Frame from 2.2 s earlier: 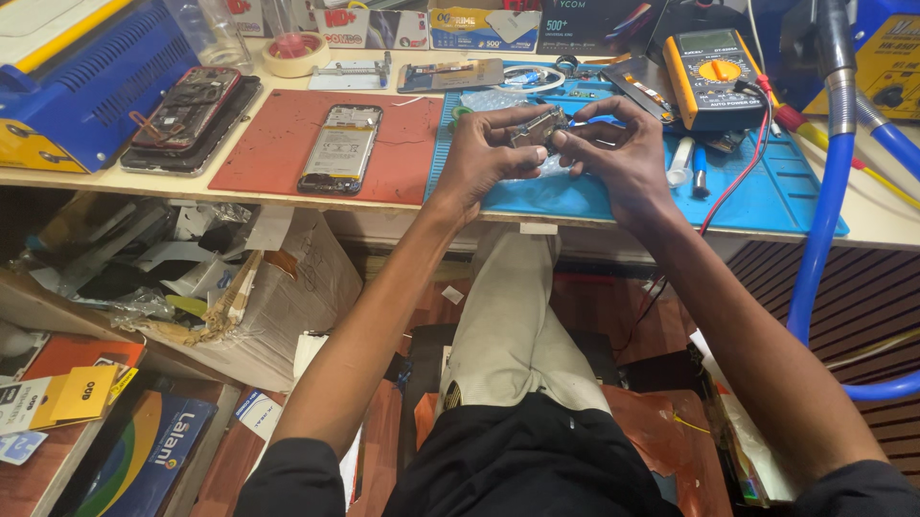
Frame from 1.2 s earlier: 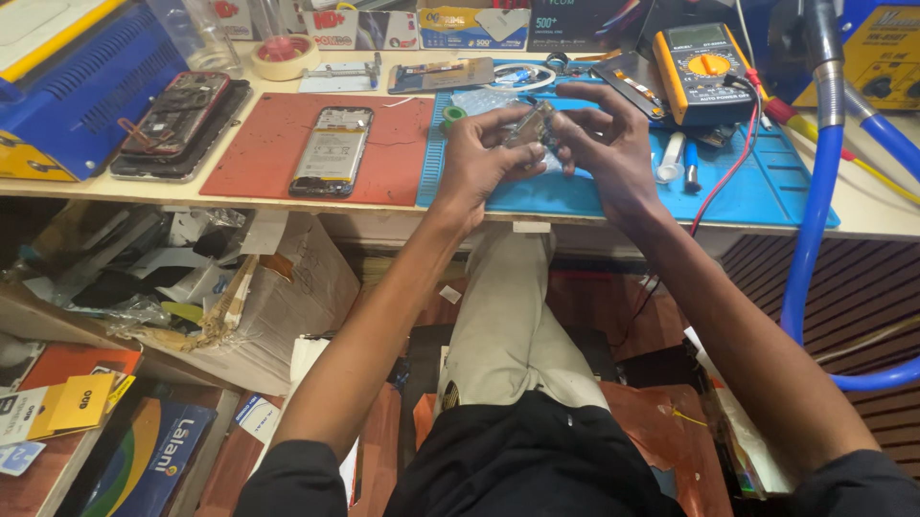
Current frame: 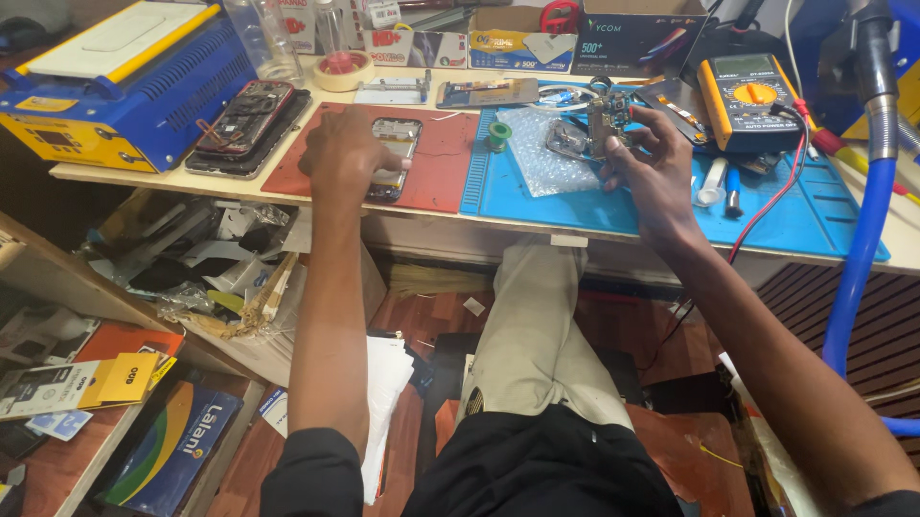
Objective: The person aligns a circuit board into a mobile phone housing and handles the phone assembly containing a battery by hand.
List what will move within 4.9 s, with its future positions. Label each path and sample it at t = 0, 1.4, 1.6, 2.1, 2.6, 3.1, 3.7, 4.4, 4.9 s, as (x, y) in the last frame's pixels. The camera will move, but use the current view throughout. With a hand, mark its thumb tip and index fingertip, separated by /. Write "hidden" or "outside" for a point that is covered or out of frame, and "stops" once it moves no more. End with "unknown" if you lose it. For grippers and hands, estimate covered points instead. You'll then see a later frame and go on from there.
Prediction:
small phone circuit board: (607, 119) (641, 97) (628, 95) (603, 115) (600, 121) (594, 131) (587, 137) (581, 144) (581, 150)
open phone housing with battery: (388, 155) (540, 167) (558, 172) (576, 187) (572, 191) (570, 191) (569, 190) (566, 195) (566, 201)
left hand: (406, 169)/(366, 145) (544, 168)/(578, 134) (558, 178)/(588, 135) (579, 189)/(610, 145) (579, 192)/(609, 149) (578, 190)/(607, 147) (570, 119)/(609, 155) (555, 131)/(602, 152) (559, 128)/(593, 146)
right hand: (608, 142)/(620, 109) (664, 105)/(664, 84) (657, 107)/(661, 84) (632, 120)/(640, 107) (631, 126)/(638, 115) (622, 134)/(629, 124) (613, 144)/(621, 126) (614, 150)/(611, 127) (614, 148)/(603, 131)

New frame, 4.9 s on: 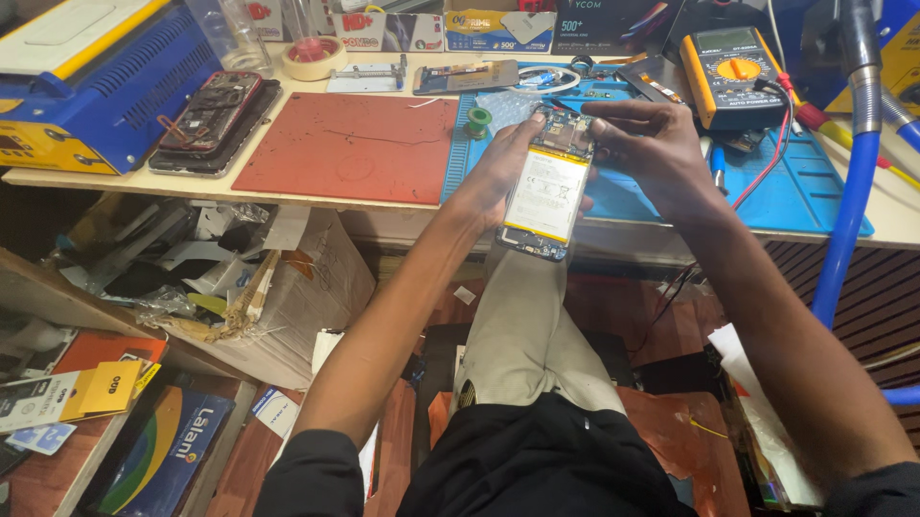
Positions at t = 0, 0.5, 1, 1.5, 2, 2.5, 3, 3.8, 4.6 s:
small phone circuit board: (563, 132) (570, 133) (579, 142) (575, 145) (566, 137) (569, 136) (535, 123) (355, 98) (440, 87)
open phone housing with battery: (549, 185) (553, 188) (555, 196) (552, 198) (549, 192) (552, 192) (528, 172) (358, 144) (419, 144)
thin black antenna cable: (379, 138) (379, 138) (379, 138) (379, 138) (379, 138) (379, 138) (379, 138) hidden (491, 78)
left hand: (540, 110)/(576, 127) (573, 134)/(585, 135) (583, 148)/(585, 139) (579, 150)/(584, 140) (574, 143)/(580, 137) (573, 137)/(581, 135) (537, 123)/(544, 113) (361, 101)/(356, 78) (440, 89)/(449, 88)
right hand: (596, 129)/(585, 112) (601, 134)/(589, 120) (584, 126)/(575, 119) (581, 129)/(571, 124) (597, 138)/(583, 136) (595, 130)/(585, 129) (587, 111)/(585, 94) (442, 128)/(442, 127) (526, 126)/(529, 114)

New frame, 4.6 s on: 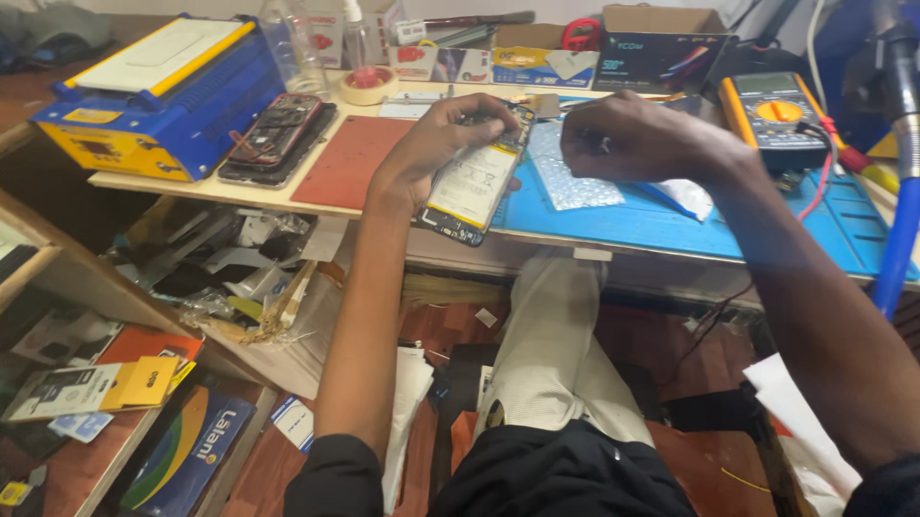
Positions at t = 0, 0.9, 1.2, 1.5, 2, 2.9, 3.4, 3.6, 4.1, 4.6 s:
small phone circuit board: (499, 126) (603, 209) (607, 200) (587, 178) (582, 170) stops
open phone housing with battery: (474, 177) (568, 257) (571, 250) (566, 231) (567, 226) (571, 223) stops
thin black antenna cable: (546, 121) hidden hidden hidden hidden (629, 225) hidden hidden hidden hidden
left hand: (499, 129)/(507, 128) (626, 234)/(623, 222) (618, 219)/(617, 211) (610, 182)/(608, 182) (605, 162)/(605, 169) (602, 160)/(604, 171) (600, 163)/(600, 168) (596, 152)/(604, 169) (600, 157)/(603, 168) (599, 155)/(602, 156)
right hand: (576, 165)/(578, 154) (634, 220)/(642, 205) (647, 182)/(637, 173) (631, 180)/(627, 157) (611, 190)/(623, 165) (613, 184)/(621, 163) (612, 177)/(618, 155) (614, 177)/(624, 154) (612, 178)/(623, 153) (614, 170)/(619, 164)

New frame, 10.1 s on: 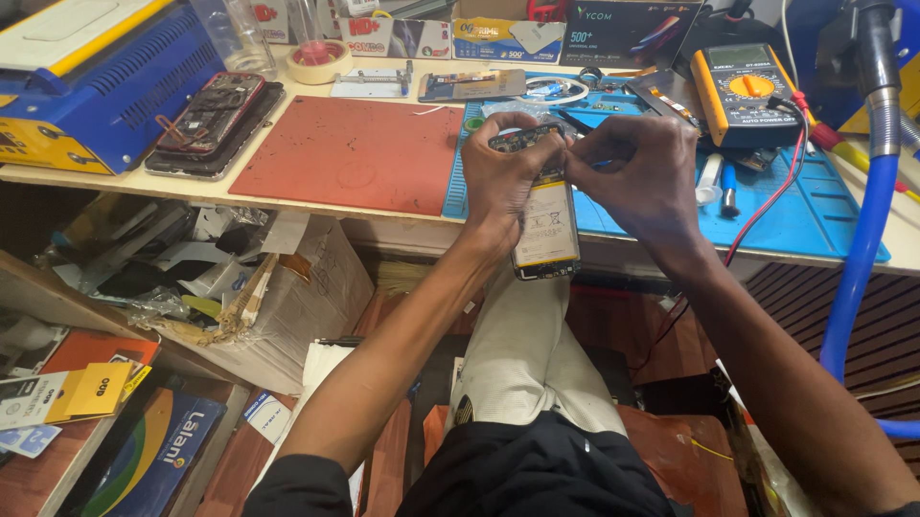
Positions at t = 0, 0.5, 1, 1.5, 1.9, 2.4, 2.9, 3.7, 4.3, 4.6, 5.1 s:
small phone circuit board: (529, 149) (529, 148) (533, 150) (534, 162) (535, 163) (534, 162) (534, 161) (544, 144) (555, 151) stops
open phone housing with battery: (542, 208) (544, 207) (543, 208) (553, 220) (554, 221) (551, 220) (551, 218) (580, 193) (603, 175) stops
left hand: (558, 137)/(535, 121) (553, 138)/(532, 121) (557, 148)/(547, 117) (553, 153)/(557, 129) (556, 153)/(556, 130) (557, 147)/(542, 128) (557, 144)/(551, 133) (563, 128)/(554, 110) (564, 134)/(556, 118) (558, 131)/(559, 120) (554, 123)/(555, 127)
right hand: (567, 152)/(576, 148) (568, 151)/(573, 141) (571, 150)/(583, 144) (566, 160)/(579, 155) (563, 160)/(580, 156) (564, 159)/(576, 158) (572, 155)/(575, 150) (579, 127)/(581, 115) (577, 119)/(573, 106) (582, 119)/(577, 104) (576, 124)/(572, 104)

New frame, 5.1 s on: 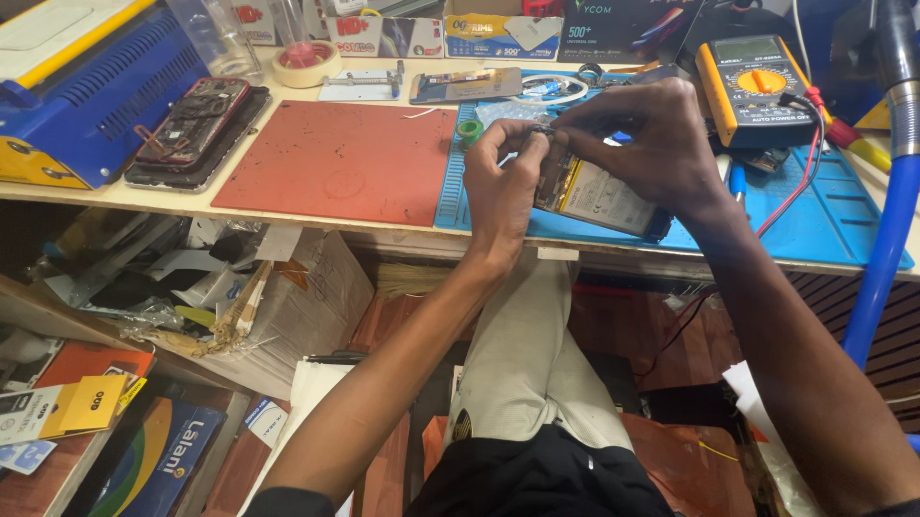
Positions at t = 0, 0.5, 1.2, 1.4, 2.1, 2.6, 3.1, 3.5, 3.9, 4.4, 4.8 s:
right hand: (566, 137)/(561, 116) (561, 140)/(556, 116) (557, 140)/(554, 119) (559, 138)/(556, 118) (559, 143)/(557, 117) (560, 139)/(558, 122) (563, 137)/(554, 121) (576, 132)/(573, 126) (582, 150)/(576, 127) (589, 149)/(586, 129) (593, 139)/(590, 114)

